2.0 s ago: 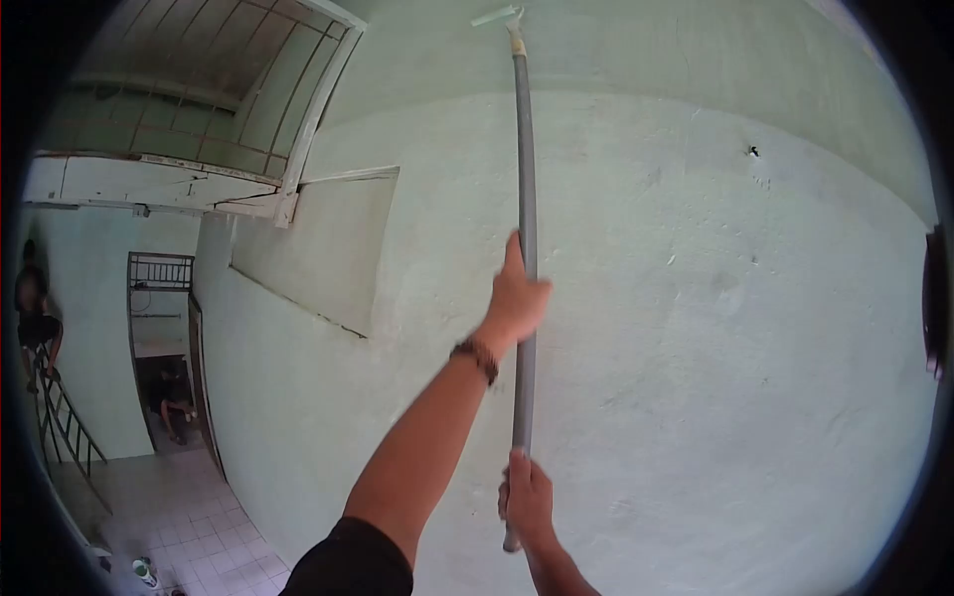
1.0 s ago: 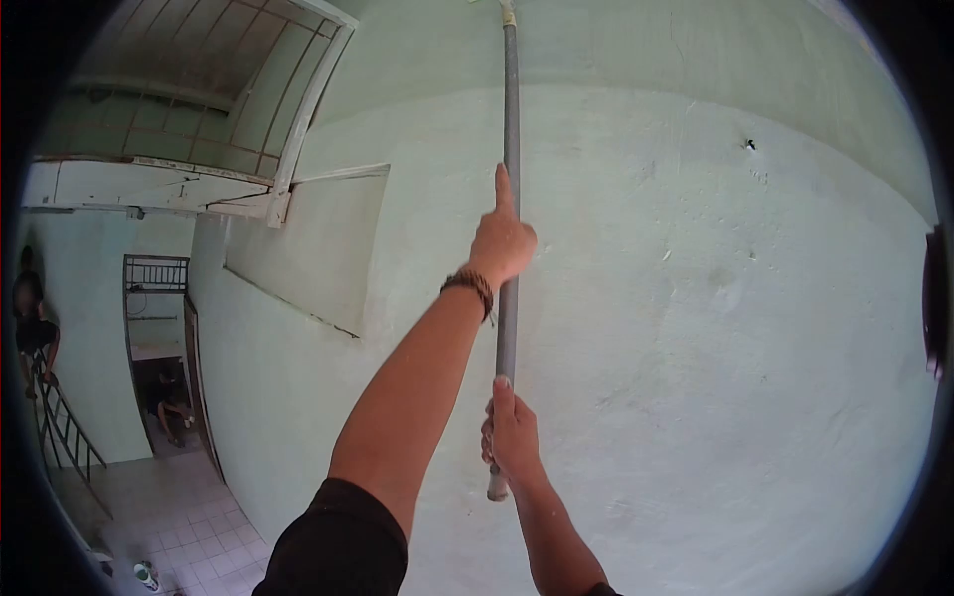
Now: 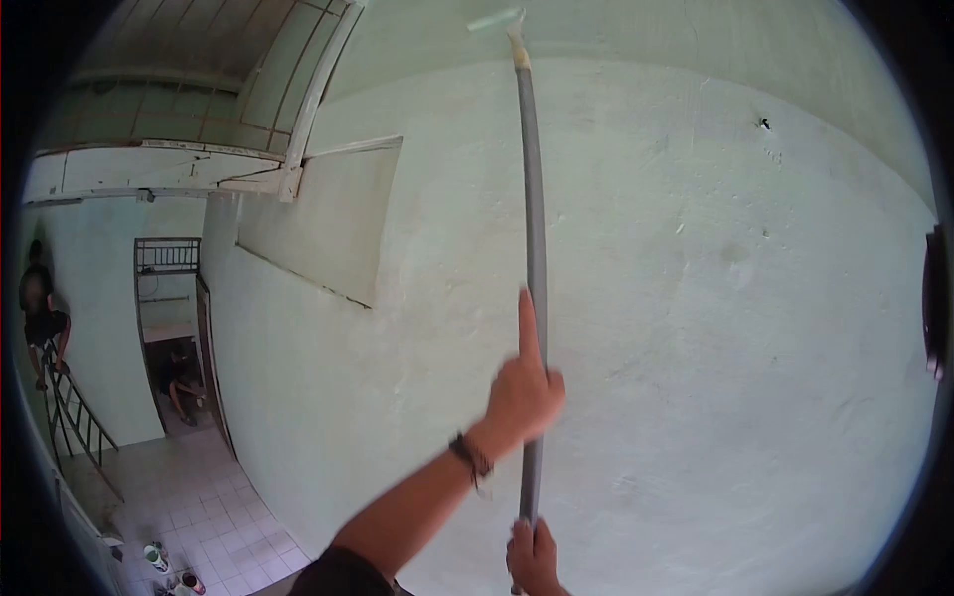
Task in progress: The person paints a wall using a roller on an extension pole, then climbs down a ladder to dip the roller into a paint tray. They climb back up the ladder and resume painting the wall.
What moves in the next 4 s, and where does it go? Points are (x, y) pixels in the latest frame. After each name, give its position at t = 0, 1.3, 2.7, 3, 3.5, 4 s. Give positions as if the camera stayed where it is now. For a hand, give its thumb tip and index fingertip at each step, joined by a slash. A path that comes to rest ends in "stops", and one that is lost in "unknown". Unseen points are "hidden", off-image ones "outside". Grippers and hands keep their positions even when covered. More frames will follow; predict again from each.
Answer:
paint roller on gray extension pole: (537, 276) (502, 285) (532, 261) (521, 323) (574, 321) hidden
left hand: (545, 369)/(511, 299) (509, 396)/(474, 327) (527, 361)/(506, 285) (509, 489)/(486, 428) (562, 460)/(536, 406) unknown
right hand: (519, 520)/(516, 529) (491, 521)/(482, 531) (496, 496)/(490, 512) (475, 570)/(473, 580) (466, 584)/(477, 592) unknown

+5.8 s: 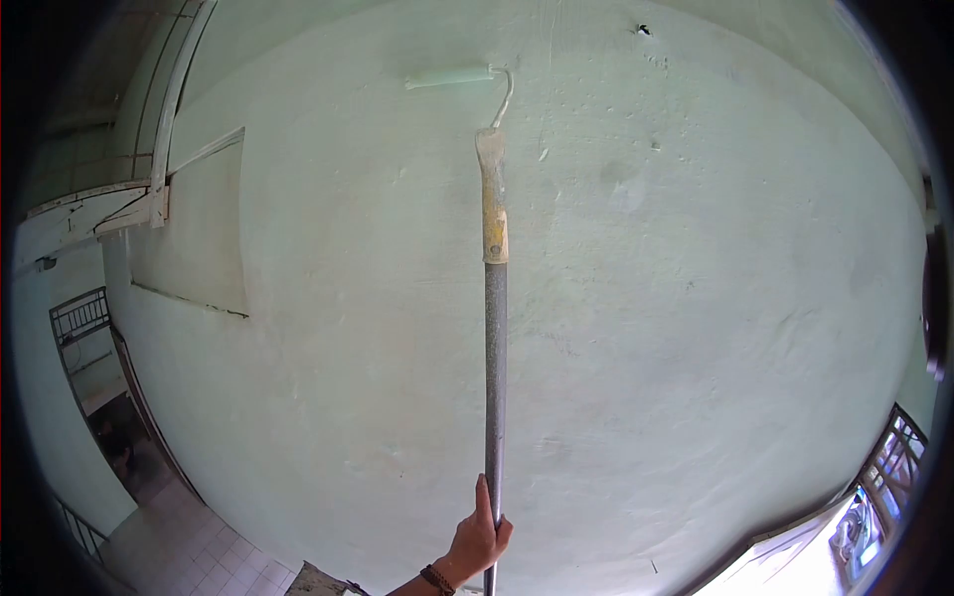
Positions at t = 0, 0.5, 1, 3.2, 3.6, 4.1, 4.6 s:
paint roller on gray extension pole: (495, 365) (563, 303) (564, 313) (600, 369) (577, 334) (544, 444) (438, 501)
left hand: (508, 520)/(472, 475) (552, 428)/(525, 362) (564, 447)/(536, 387) (583, 515)/(566, 462) (567, 463)/(546, 403) (555, 522)/(532, 483) (468, 538)/(459, 535)
right hand: outside (485, 562)/(495, 571) (502, 565)/(510, 574) (525, 592)/outside (502, 564)/(510, 569) outside outside

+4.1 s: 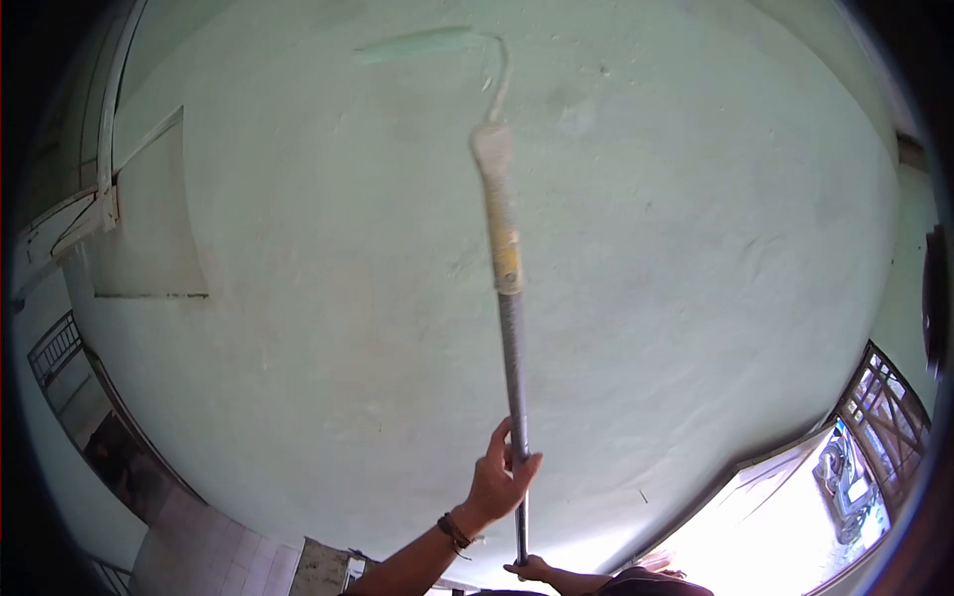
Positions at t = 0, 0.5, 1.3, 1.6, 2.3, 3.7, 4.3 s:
paint roller on gray extension pole: (516, 380) (420, 451) (542, 449) (539, 468) (542, 453) (437, 460) (361, 496)
left hand: (537, 459)/(508, 420) (453, 485)/(444, 483) (543, 467)/(528, 462) (544, 479)/(529, 476) (549, 462)/(534, 460) (438, 470)/(428, 470) (368, 557)/(350, 552)
right hand: (502, 567)/(515, 573) (471, 558)/(495, 565) (499, 527)/(508, 534) (513, 529)/(520, 539) (521, 518)/(525, 526) (464, 533)/(476, 532) (510, 551)/(523, 549)

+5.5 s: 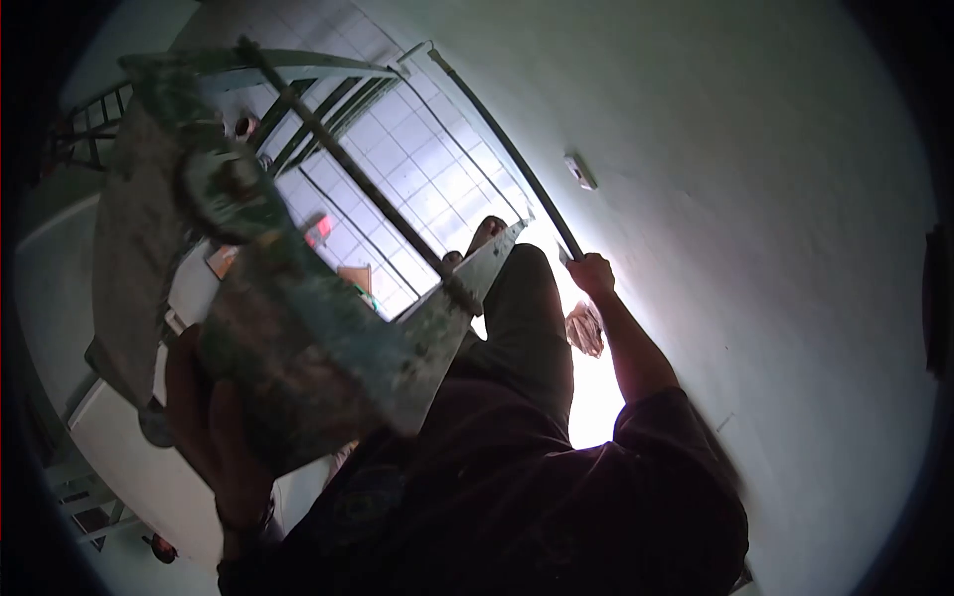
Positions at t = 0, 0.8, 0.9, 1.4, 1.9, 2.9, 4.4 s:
paint roller on gray extension pole: (514, 153) (510, 182) (513, 194) (514, 178) (502, 175) (518, 204) (691, 448)
left hand: (228, 385)/(201, 323) (259, 437)/(208, 365) (264, 427)/(205, 366) (249, 418)/(225, 378) (441, 286)/(414, 290) (456, 293)/(426, 286) (445, 280)/(429, 283)
right hand: (573, 264)/(582, 266) (574, 280)/(580, 280) (566, 284)/(572, 285) (573, 293)/(578, 294) (571, 280)/(576, 282) (549, 267)/(556, 267) (643, 345)/(632, 347)

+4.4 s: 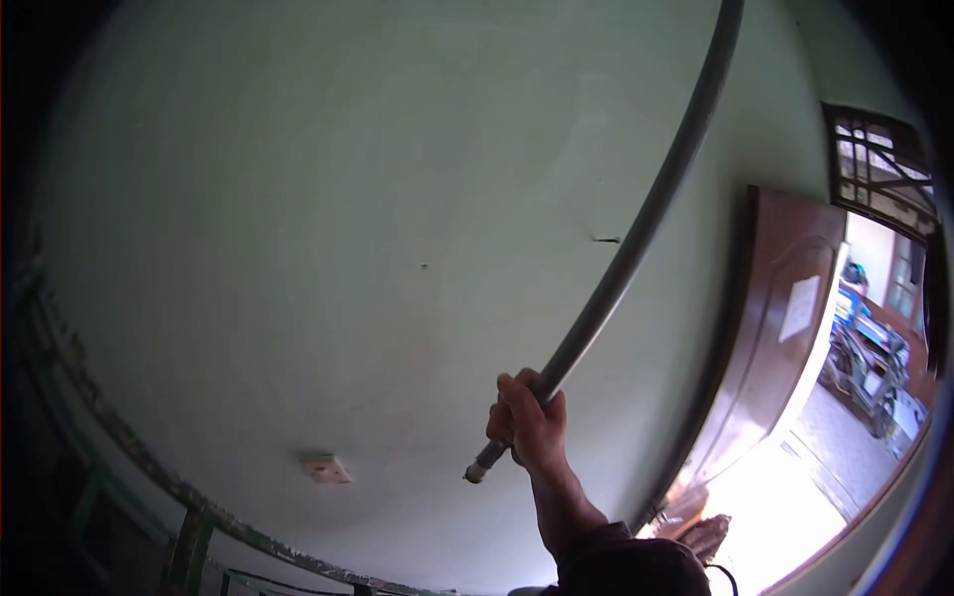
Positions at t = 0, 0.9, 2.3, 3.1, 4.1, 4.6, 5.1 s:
paint roller on gray extension pole: (671, 179) (882, 476) (464, 489) (642, 512) hidden hidden outside
left hand: (189, 591)/outside (173, 591)/outside outside/(226, 595) outside unknown
right hand: (505, 379)/(518, 406) (667, 573)/(677, 588) (444, 537)/(466, 539) (654, 488)/(658, 504) unknown

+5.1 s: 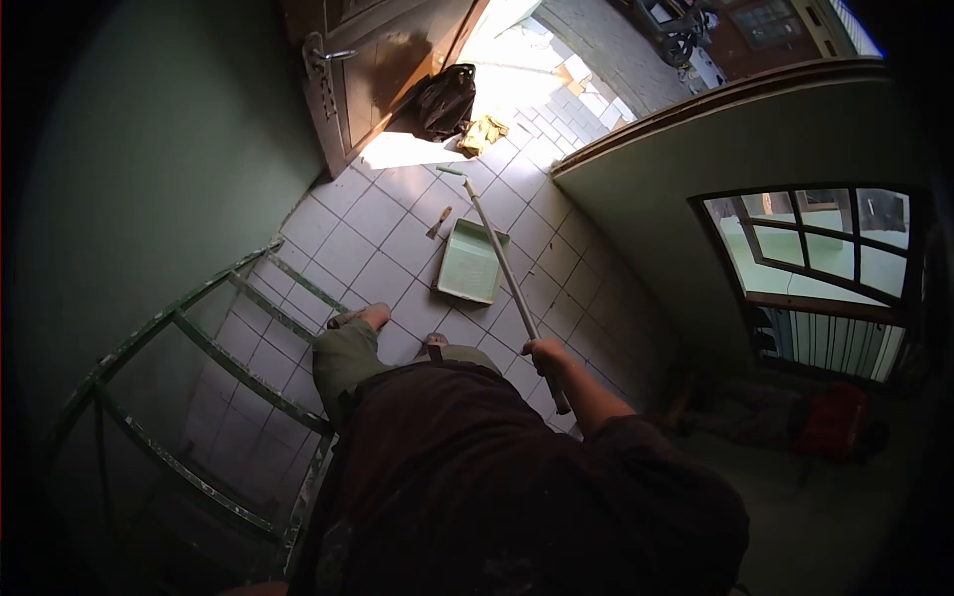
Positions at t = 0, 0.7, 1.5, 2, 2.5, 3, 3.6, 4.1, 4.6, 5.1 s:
paint roller on gray extension pole: (510, 279) (525, 358) (528, 349) (531, 366) (536, 371) (541, 371) (536, 384) (527, 374) (521, 377) (539, 382)
light green paint tray: (473, 262) (473, 262) (473, 262) (473, 262) (473, 262) (473, 262) (473, 262) (516, 292) (495, 282) (498, 286)
right hand: (523, 350)/(531, 354) (545, 438)/(551, 444) (532, 400)/(539, 386) (539, 429)/(546, 414) (543, 436)/(549, 420) (550, 433)/(555, 417) (551, 454)/(556, 437) (545, 445)/(548, 423) (548, 446)/(550, 427) (566, 448)/(570, 430)

